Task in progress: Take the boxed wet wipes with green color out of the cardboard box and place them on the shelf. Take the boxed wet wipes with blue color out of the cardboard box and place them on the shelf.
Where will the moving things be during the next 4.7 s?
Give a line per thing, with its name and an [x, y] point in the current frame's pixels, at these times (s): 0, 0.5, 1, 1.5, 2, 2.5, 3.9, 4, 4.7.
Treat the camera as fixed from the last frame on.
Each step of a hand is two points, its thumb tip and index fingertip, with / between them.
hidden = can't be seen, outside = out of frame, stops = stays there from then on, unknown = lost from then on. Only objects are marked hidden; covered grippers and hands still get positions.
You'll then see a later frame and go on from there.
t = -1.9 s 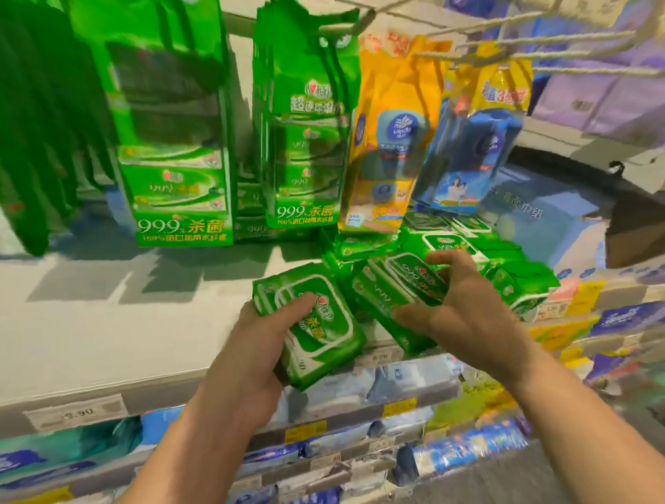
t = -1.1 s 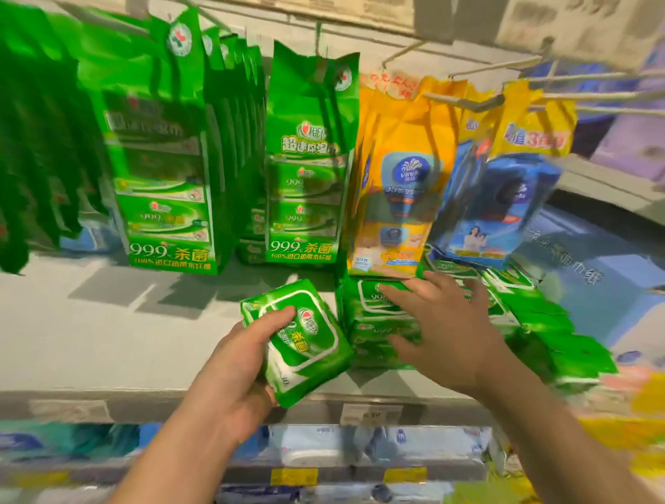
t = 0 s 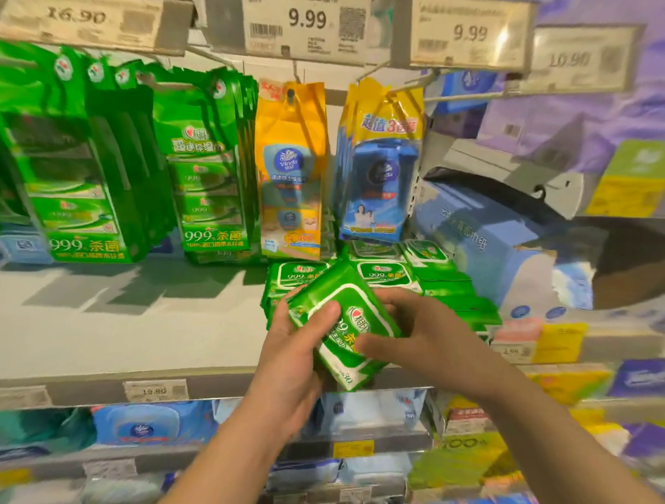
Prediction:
small green wet wipes pack: [346, 323] [386, 319] [390, 331] [386, 333] [382, 336] stops
left hand: [340, 312]/[327, 285] [373, 348]/[351, 303] [379, 358]/[353, 313] [376, 351]/[347, 306] [375, 347]/[352, 320] [370, 394]/[326, 332] unknown
right hand: [353, 342]/[350, 309] [390, 342]/[390, 289] [394, 356]/[387, 303] [398, 364]/[395, 312] [386, 346]/[392, 303] [371, 354]/[359, 328] unknown

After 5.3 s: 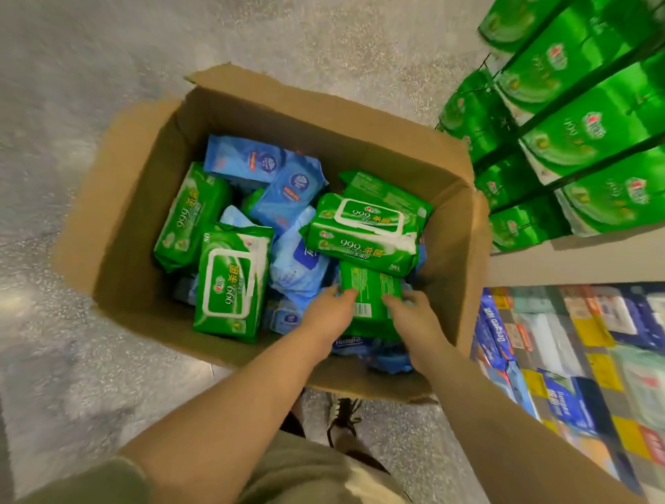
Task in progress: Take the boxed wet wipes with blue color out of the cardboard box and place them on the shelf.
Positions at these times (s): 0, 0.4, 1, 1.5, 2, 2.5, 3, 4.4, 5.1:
large green wet wipes pack: [370, 301] [358, 302] [369, 322] [533, 340] outside hidden hidden hidden hidden
left hand: [356, 288]/[346, 285] [352, 281]/[346, 280] [333, 302]/[340, 326] [486, 241]/[522, 286] unknown
right hand: [385, 294]/[397, 293] [371, 295]/[383, 290] [447, 278]/[424, 279] outside/[568, 317] outside unknown

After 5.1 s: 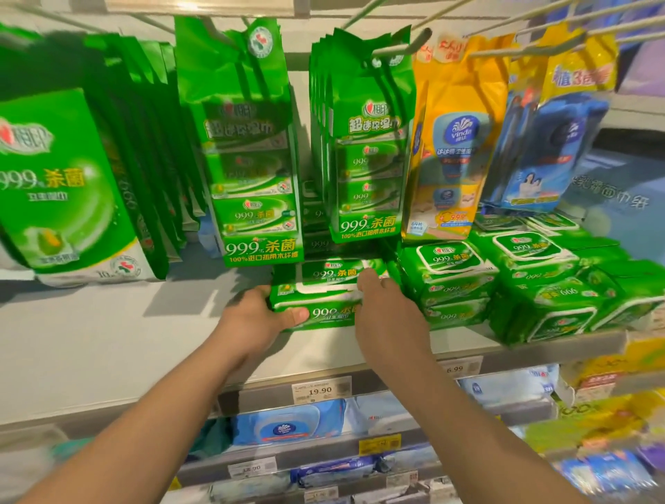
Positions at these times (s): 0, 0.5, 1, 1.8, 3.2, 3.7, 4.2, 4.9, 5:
large green wet wipes pack: [332, 292] [333, 279] [327, 273] stops
left hand: [308, 309]/[291, 300] [303, 283]/[295, 269] [285, 278]/[280, 278] [301, 304]/[260, 289] unknown
right hand: [367, 305]/[364, 281] [357, 294]/[353, 266] [351, 295]/[347, 261] [329, 313]/[340, 299] unknown

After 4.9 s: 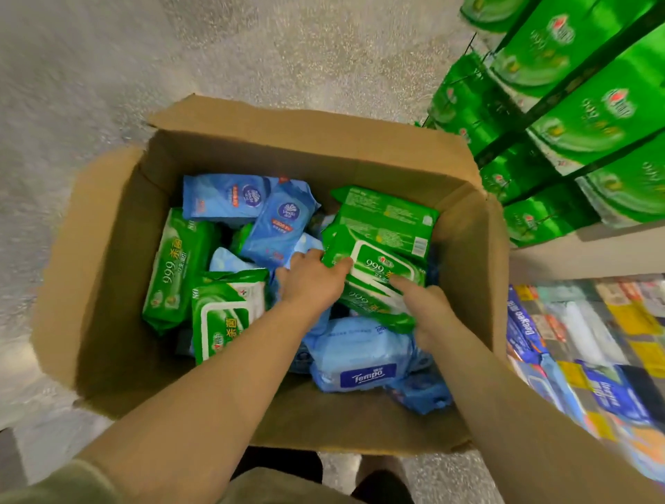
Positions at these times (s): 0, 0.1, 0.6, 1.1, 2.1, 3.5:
large green wet wipes pack: [374, 276] [378, 281] [553, 362] hidden hidden hidden
left hand: [349, 256]/[326, 258] [356, 259]/[338, 256] [522, 280]/[502, 254] unknown
right hand: [388, 278]/[396, 286] [391, 288]/[393, 291] outside/[644, 384] unknown

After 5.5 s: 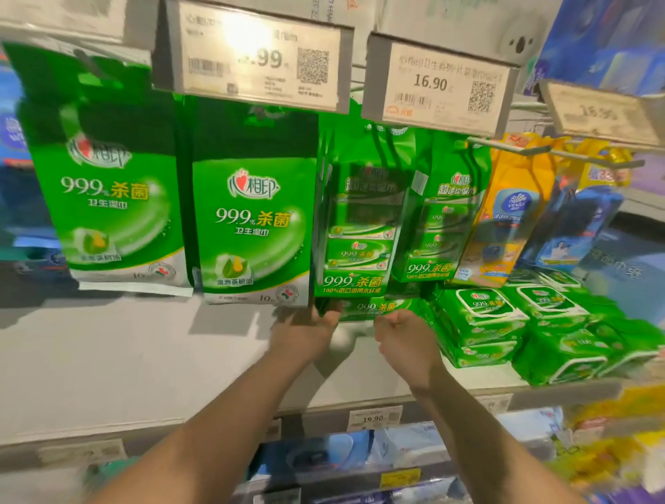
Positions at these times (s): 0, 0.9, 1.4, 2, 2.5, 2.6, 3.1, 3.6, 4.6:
large green wet wipes pack: [366, 307] [369, 278] stops
left hand: [339, 302]/[321, 308] outside/[211, 436] unknown
right hand: [381, 321]/[380, 336] [299, 503]/[332, 425] outside unknown

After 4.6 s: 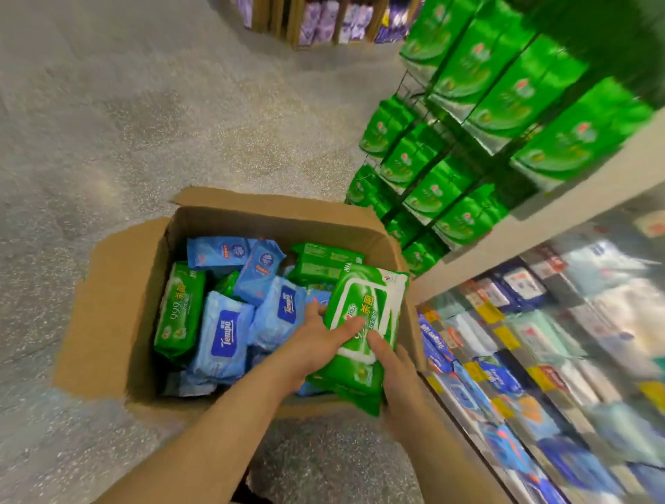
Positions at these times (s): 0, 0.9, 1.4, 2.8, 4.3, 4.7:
large green wet wipes pack: [361, 330] outside outside outside outside hidden
left hand: [363, 316]/[333, 310] outside outside outside outside outside
right hand: [360, 335]/[363, 331] outside outside outside outside outside

